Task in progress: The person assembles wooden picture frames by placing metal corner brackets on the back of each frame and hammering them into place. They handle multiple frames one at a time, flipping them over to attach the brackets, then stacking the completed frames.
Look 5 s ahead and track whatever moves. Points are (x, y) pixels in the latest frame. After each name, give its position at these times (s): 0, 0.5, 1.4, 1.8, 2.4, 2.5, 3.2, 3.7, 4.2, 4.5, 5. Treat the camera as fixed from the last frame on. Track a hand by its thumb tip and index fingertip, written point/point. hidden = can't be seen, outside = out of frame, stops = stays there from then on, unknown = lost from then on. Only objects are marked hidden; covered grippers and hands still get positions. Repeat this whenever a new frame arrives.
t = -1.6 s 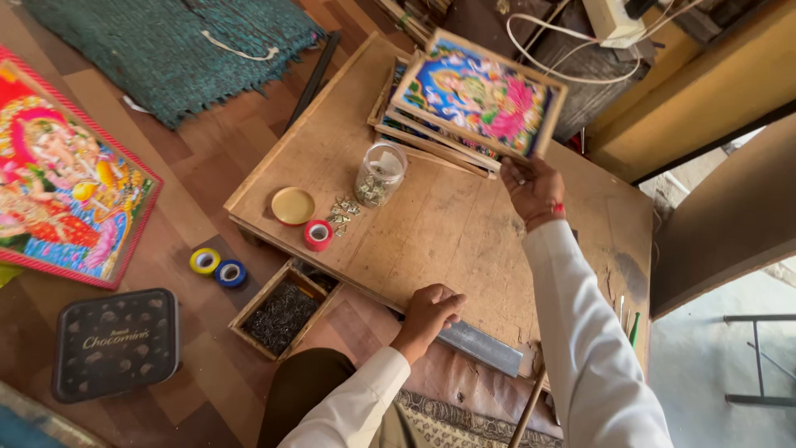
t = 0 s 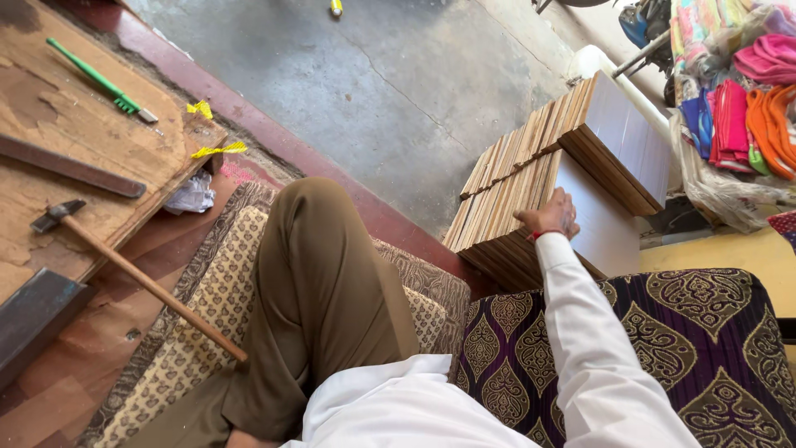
wooden framed red and purple deity picture with grey back: (597, 221) (580, 215) outside outside outside outside outside outside outside outside outside
right hand: (515, 215)/(554, 198) (519, 209)/(534, 192) (118, 160)/(103, 143) (63, 274)/(42, 263) outside outside outside outside outside outside outside

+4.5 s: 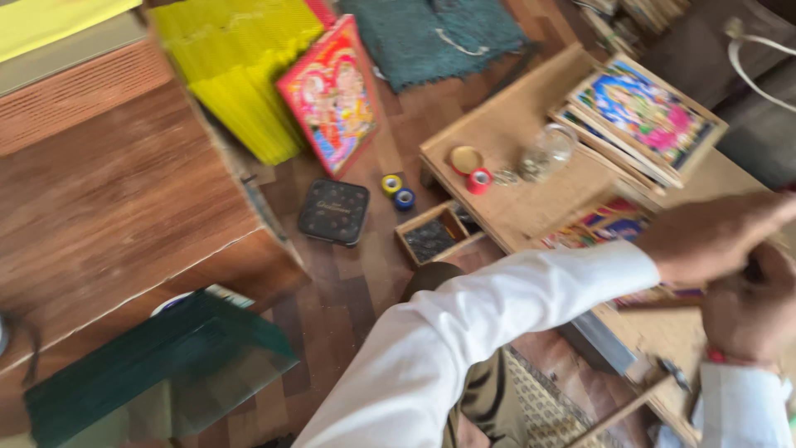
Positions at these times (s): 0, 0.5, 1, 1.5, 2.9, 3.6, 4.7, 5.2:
wooden framed red and purple deity picture with grey back: (616, 243) (641, 267) (647, 270) (646, 269) (652, 270) (653, 270) (647, 268) (653, 265)
small triangular metal hanger bracket: hidden (743, 247) (716, 240) (701, 241) (698, 235) (700, 234) (696, 227) (705, 211)
left hand: (753, 235)/outside (732, 240)/(767, 220) (662, 245)/(683, 234) (671, 250)/(675, 243) (676, 247)/(686, 239) (680, 244)/(681, 239) (674, 234)/(688, 228) (679, 227)/(682, 223)
right hand: (727, 258)/(728, 246) (753, 252)/(763, 240) (731, 249)/(737, 236) (729, 250)/(728, 246) (725, 237)/(707, 227) (729, 239)/(714, 228) (719, 240)/(699, 223) (794, 272)/outside

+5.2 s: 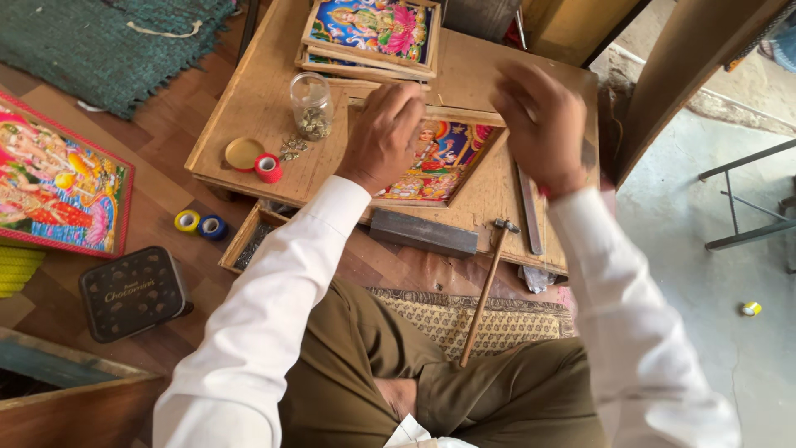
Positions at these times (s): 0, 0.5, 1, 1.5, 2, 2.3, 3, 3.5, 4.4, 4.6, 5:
wooden framed red and purple deity picture with grey back: (429, 157) (418, 145) (428, 176) stops
small hammer with wooden handle: (484, 294) (483, 292) (478, 290) (481, 289) (480, 287) (480, 288) (480, 295) (480, 295) (456, 285) (456, 284) (471, 274)
small triangular metal hanger bracket: (431, 92) (435, 76) (425, 233) (418, 232) stops
left hand: (420, 117)/(418, 113) (423, 87)/(421, 67) (410, 220)/(421, 219) (327, 224)/(324, 222) (262, 257)/(267, 250) (257, 248)/(260, 239) (412, 218)/(414, 217) (414, 221)/(415, 221) (415, 228)/(417, 228) (416, 228)/(417, 227) (412, 223)/(411, 219)
right hand: (504, 109)/(503, 90) (469, 307)/(496, 281) (465, 303)/(477, 283) (466, 300)/(476, 285) (468, 297)/(477, 285) (468, 296)/(477, 285) (466, 304)/(473, 291) (469, 305)/(470, 297) (461, 323)/(467, 311) (462, 323)/(468, 311) (470, 324)/(476, 307)

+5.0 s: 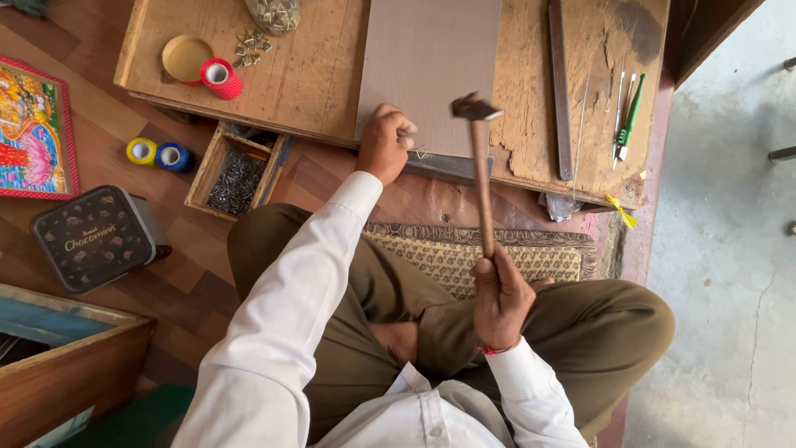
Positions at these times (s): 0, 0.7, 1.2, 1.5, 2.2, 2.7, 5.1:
wooden framed red and purple deity picture with grey back: (428, 70) (428, 70) (428, 70) (430, 67) (524, 35) outside hidden
small hammer with wooden handle: (485, 205) (490, 206) (479, 206) (506, 222) (494, 225) stops
left hand: (415, 138)/(413, 133) (408, 135)/(408, 137) (409, 142)/(412, 138) (421, 154)/(420, 154) outside (383, 95)/(384, 102) unknown
right hand: (481, 260)/(490, 240) (482, 254)/(491, 237) (485, 247)/(481, 244) (503, 239)/(486, 236) (575, 178)/(558, 162) (567, 4)/(551, 14) outside

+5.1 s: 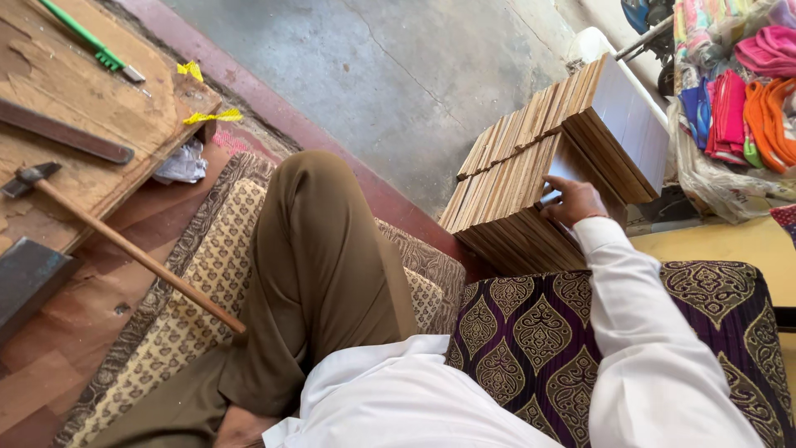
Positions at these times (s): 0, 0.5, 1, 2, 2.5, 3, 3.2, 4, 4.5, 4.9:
wooden framed magenta deity picture with woodgrain back: (582, 187) (579, 200) (479, 101) outside outside outside outside outside outside outside
right hand: (540, 215)/(545, 176) (518, 187)/(545, 171) (456, 92)/(471, 74) (25, 203)/outside unknown

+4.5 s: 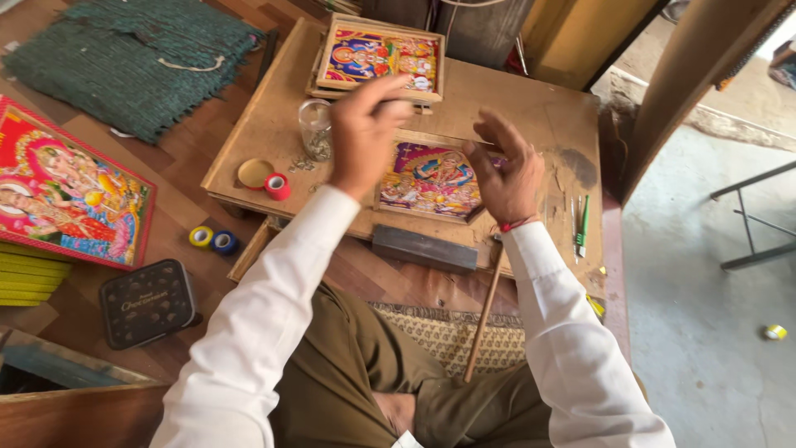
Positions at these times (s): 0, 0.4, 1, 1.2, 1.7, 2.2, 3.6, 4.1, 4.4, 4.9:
wooden framed magenta deity picture with woodgrain back: (438, 178) (448, 185) (453, 180) (452, 178) (450, 177) (459, 176) (459, 172) (461, 137) (421, 188) (419, 189)
small triangular metal hanger bracket: (391, 159) (479, 137) (486, 130) (482, 126) (465, 132) (462, 132) hidden (461, 96) (424, 244) (418, 252)
left hand: (397, 105)/(404, 89) (474, 140)/(476, 113) (445, 148)/(448, 138) (446, 147)/(447, 139) (447, 144)/(449, 137) (450, 144)/(448, 136) (447, 135)/(450, 128) (437, 112)/(442, 110) (409, 232)/(418, 231) (313, 241)/(314, 236)
right hand: (470, 145)/(483, 120) (488, 143)/(487, 134) (490, 130)/(489, 120) (488, 126)/(486, 117) (481, 128)/(478, 125) (479, 127)/(467, 126) (551, 135)/(551, 114) (481, 315)/(497, 299) (474, 313)/(483, 302) (474, 319)/(479, 312)

